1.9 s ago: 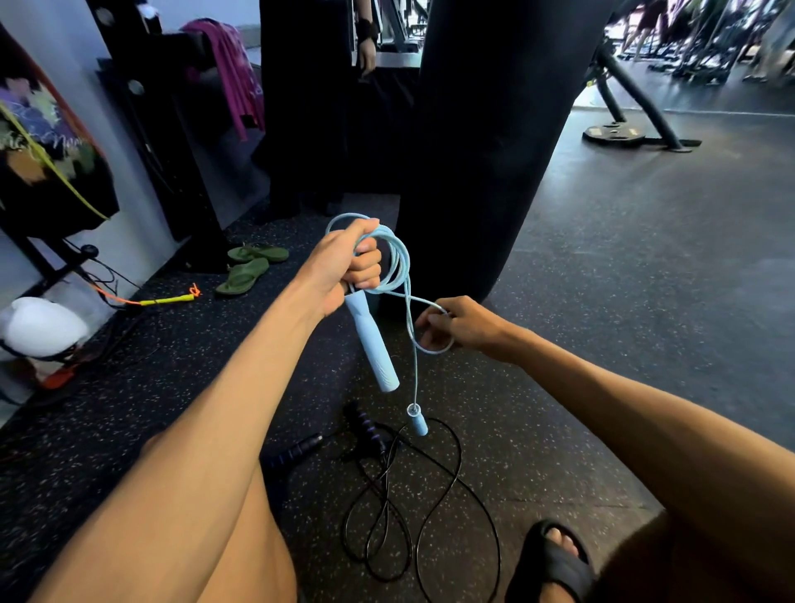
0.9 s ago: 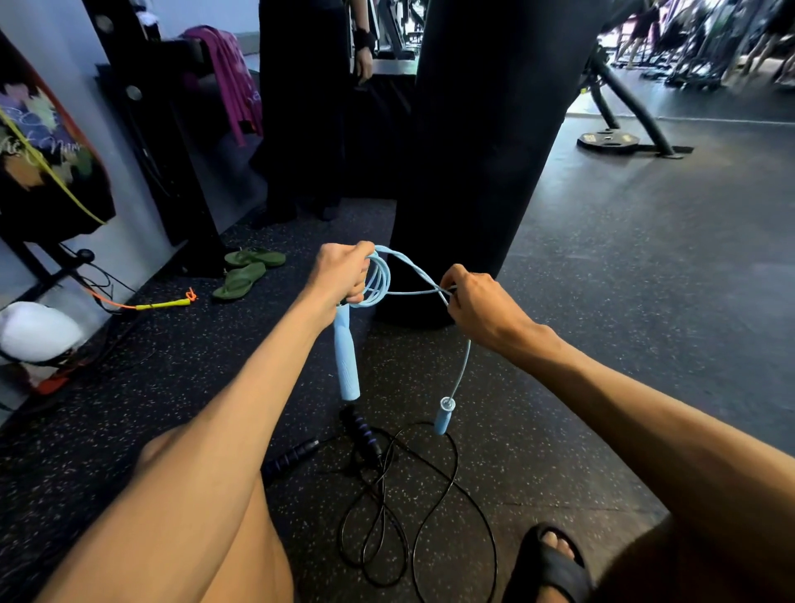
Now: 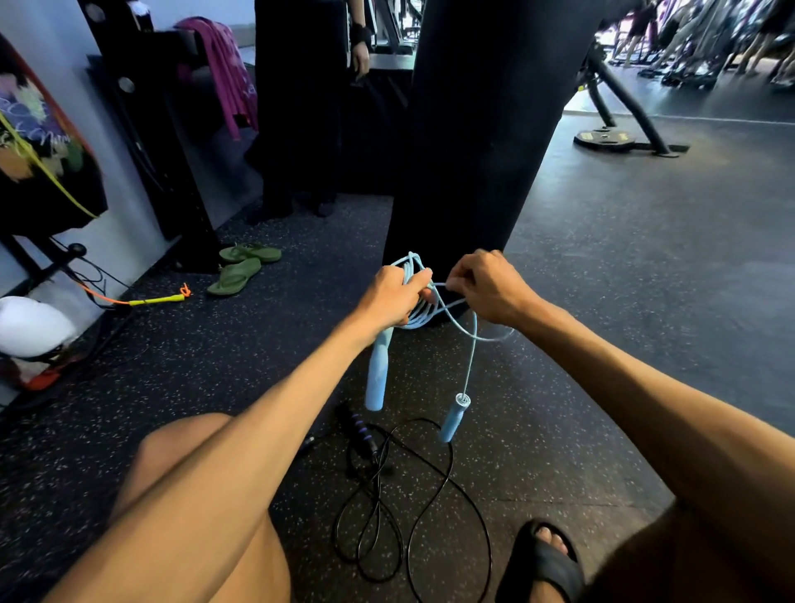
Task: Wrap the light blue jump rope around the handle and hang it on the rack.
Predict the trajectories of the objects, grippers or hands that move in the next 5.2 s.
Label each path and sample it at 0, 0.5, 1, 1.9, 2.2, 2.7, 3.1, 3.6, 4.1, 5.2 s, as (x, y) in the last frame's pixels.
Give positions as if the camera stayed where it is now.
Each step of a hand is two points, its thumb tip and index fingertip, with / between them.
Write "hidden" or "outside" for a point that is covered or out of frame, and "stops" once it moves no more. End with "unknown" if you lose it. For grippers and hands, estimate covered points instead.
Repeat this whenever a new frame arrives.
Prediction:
light blue jump rope: (420, 317) (435, 319) (434, 310) (399, 291) (406, 302) (433, 338) (454, 347) (416, 344) (408, 312) (400, 304)
left hand: (428, 269)/(428, 299) (460, 298)/(440, 315) (447, 281)/(431, 290) (415, 262)/(403, 283) (417, 297)/(399, 309) (444, 305)/(446, 331) (481, 339)/(472, 356) (432, 352)/(409, 349) (411, 264)/(400, 298) (401, 258)/(408, 289)
right hand: (449, 280)/(451, 290) (469, 258)/(463, 264) (476, 285)/(462, 294) (452, 274)/(453, 283) (476, 251)/(469, 261) (483, 244)/(472, 259) (494, 252)/(483, 268) (505, 243)/(489, 255) (504, 298)/(505, 293) (469, 290)/(483, 288)

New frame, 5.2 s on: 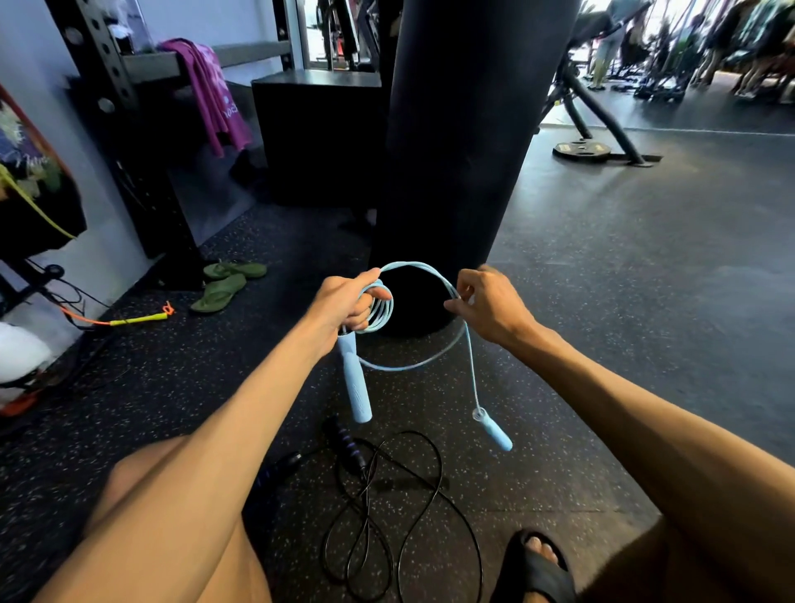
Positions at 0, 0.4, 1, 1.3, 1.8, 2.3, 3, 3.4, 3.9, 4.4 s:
light blue jump rope: (380, 318) (382, 321) (371, 340) (353, 353) (381, 339) (375, 309) (392, 299) (358, 293) (391, 343) (399, 321)
left hand: (380, 273)/(388, 304) (384, 275)/(392, 305) (380, 317)/(379, 331) (364, 334)/(366, 345) (393, 297)/(394, 328) (360, 262)/(363, 288) (367, 240)/(389, 263) (340, 237)/(358, 253) (407, 300)/(404, 328) (389, 256)/(380, 282)
right hand: (447, 303)/(461, 301) (443, 294)/(451, 300) (495, 246)/(492, 248) (547, 259)/(545, 245) (470, 288)/(473, 289) (507, 344)/(495, 337) (419, 309)/(424, 322) (416, 352)/(421, 356) (420, 294)/(423, 309) (431, 279)/(438, 307)

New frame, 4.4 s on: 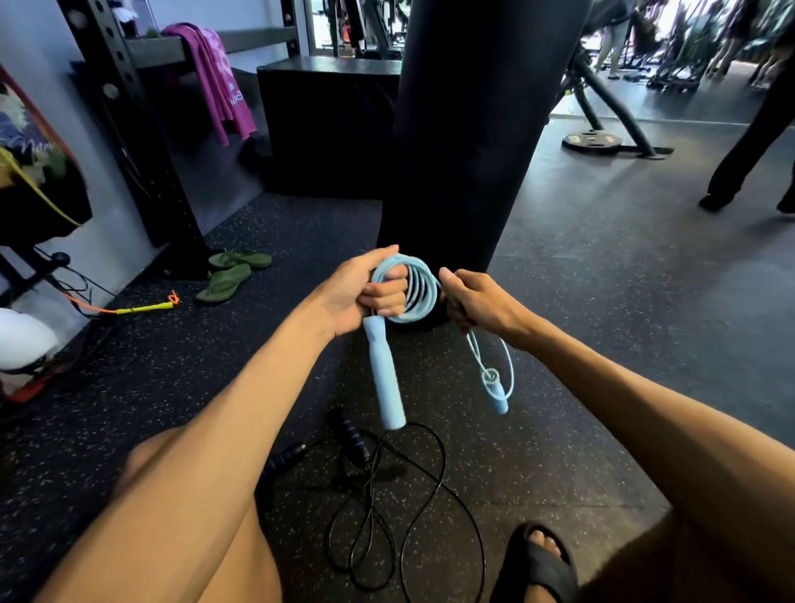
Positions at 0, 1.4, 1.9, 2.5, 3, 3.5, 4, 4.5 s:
light blue jump rope: (407, 313) (405, 332) (393, 309) (402, 341) (408, 331) (406, 327) (411, 335) (423, 323)
left hand: (398, 247)/(388, 274) (415, 278)/(392, 296) (394, 253)/(369, 269) (428, 313)/(414, 336) (440, 325)/(411, 333) (433, 309)/(412, 321) (432, 321)/(424, 327) (447, 299)/(429, 307)
right hand: (440, 271)/(446, 300) (435, 344)/(443, 345) (449, 374)/(445, 371) (447, 300)/(443, 307) (465, 294)/(450, 288) (450, 316)/(436, 307) (429, 306)/(433, 330) (441, 307)/(457, 315)

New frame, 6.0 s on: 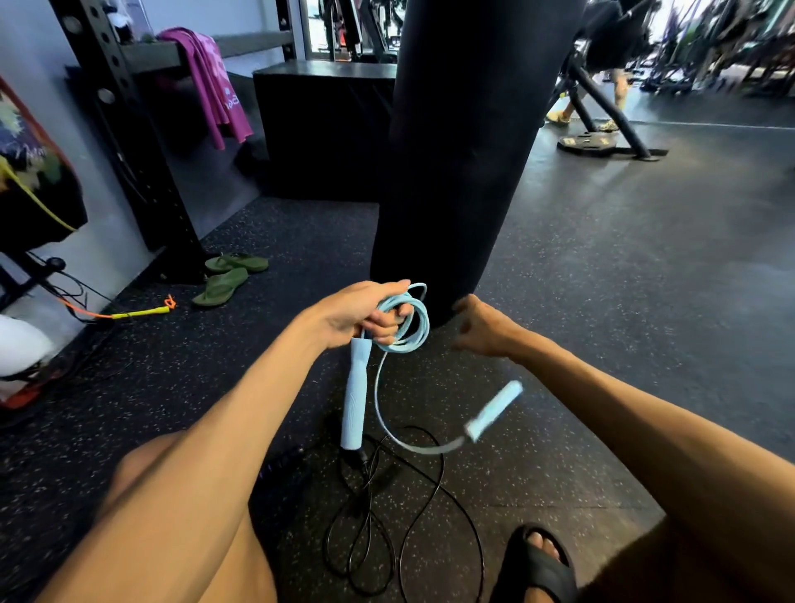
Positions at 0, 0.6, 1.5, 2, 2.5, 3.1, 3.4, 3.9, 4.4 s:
light blue jump rope: (397, 343) (385, 289) (413, 342) (389, 285) (366, 277) (419, 341) (410, 325) (326, 321) (156, 368)
left hand: (413, 282)/(405, 314) (361, 236)/(376, 254) (420, 275)/(415, 318) (358, 232)/(371, 249) (386, 263)/(389, 281) (426, 282)/(415, 319) (411, 266)/(393, 295) (270, 236)/(274, 299) outside/(35, 361)
right hand: (449, 342)/(452, 306) (424, 353)/(426, 348) (436, 278)/(448, 283) (437, 312)/(444, 319) (420, 333)/(421, 345) (429, 291)/(448, 296) (434, 280)/(438, 289) (349, 253)/(311, 293) (95, 342)/(91, 353)

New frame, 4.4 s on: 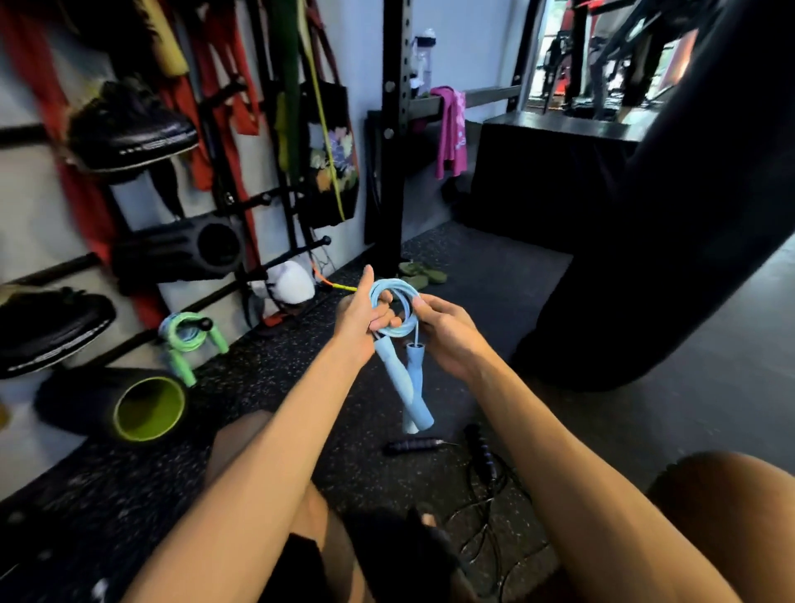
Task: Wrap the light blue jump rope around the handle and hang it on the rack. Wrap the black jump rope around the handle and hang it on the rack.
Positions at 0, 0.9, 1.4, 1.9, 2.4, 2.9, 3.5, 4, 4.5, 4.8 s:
light blue jump rope: (396, 331) (246, 362) (212, 361) (191, 355) (186, 349) (215, 360) stops
left hand: (366, 267)/(379, 302) (220, 325)/(228, 326) (194, 325)/(200, 325) (183, 327)/(175, 329) (202, 362)/(197, 359) (302, 388)/(303, 391) (398, 444)/(398, 440) (444, 462)/(445, 439) (435, 451)/(439, 431) (438, 449)/(444, 435)
right hand: (407, 302)/(395, 308) (251, 320)/(248, 324) (223, 318)/(221, 319) (208, 326)/(204, 322) (235, 349)/(230, 339) (333, 391)/(331, 393) (445, 456)/(451, 460) (484, 480)/(481, 467) (460, 455)/(457, 438) (475, 456)/(474, 444)

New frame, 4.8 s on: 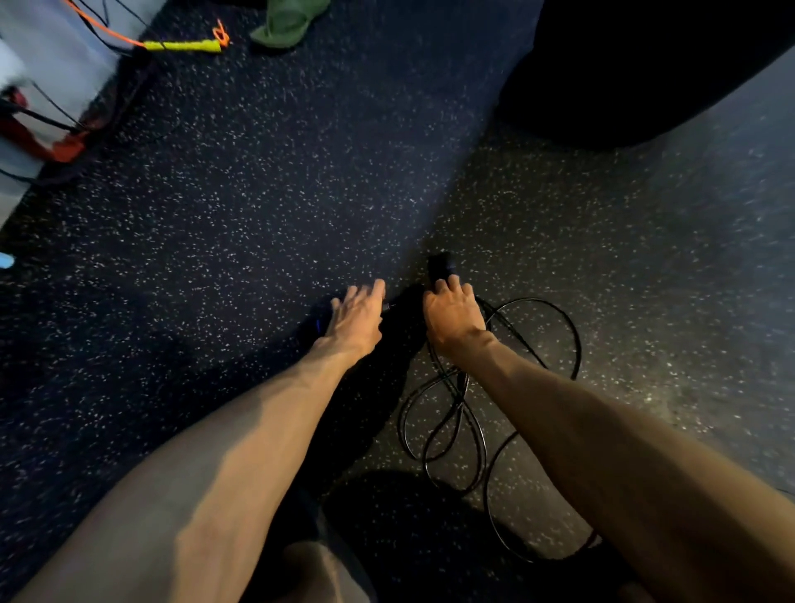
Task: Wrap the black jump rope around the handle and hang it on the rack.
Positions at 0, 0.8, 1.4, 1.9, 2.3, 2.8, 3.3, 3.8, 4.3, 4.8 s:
black jump rope: (462, 379) (577, 492) outside outside (765, 593) outside outside outside outside (756, 571)
left hand: (375, 315)/(382, 291) (510, 76)/outside unknown
right hand: (436, 314)/(433, 293) (654, 246)/(655, 268) unknown

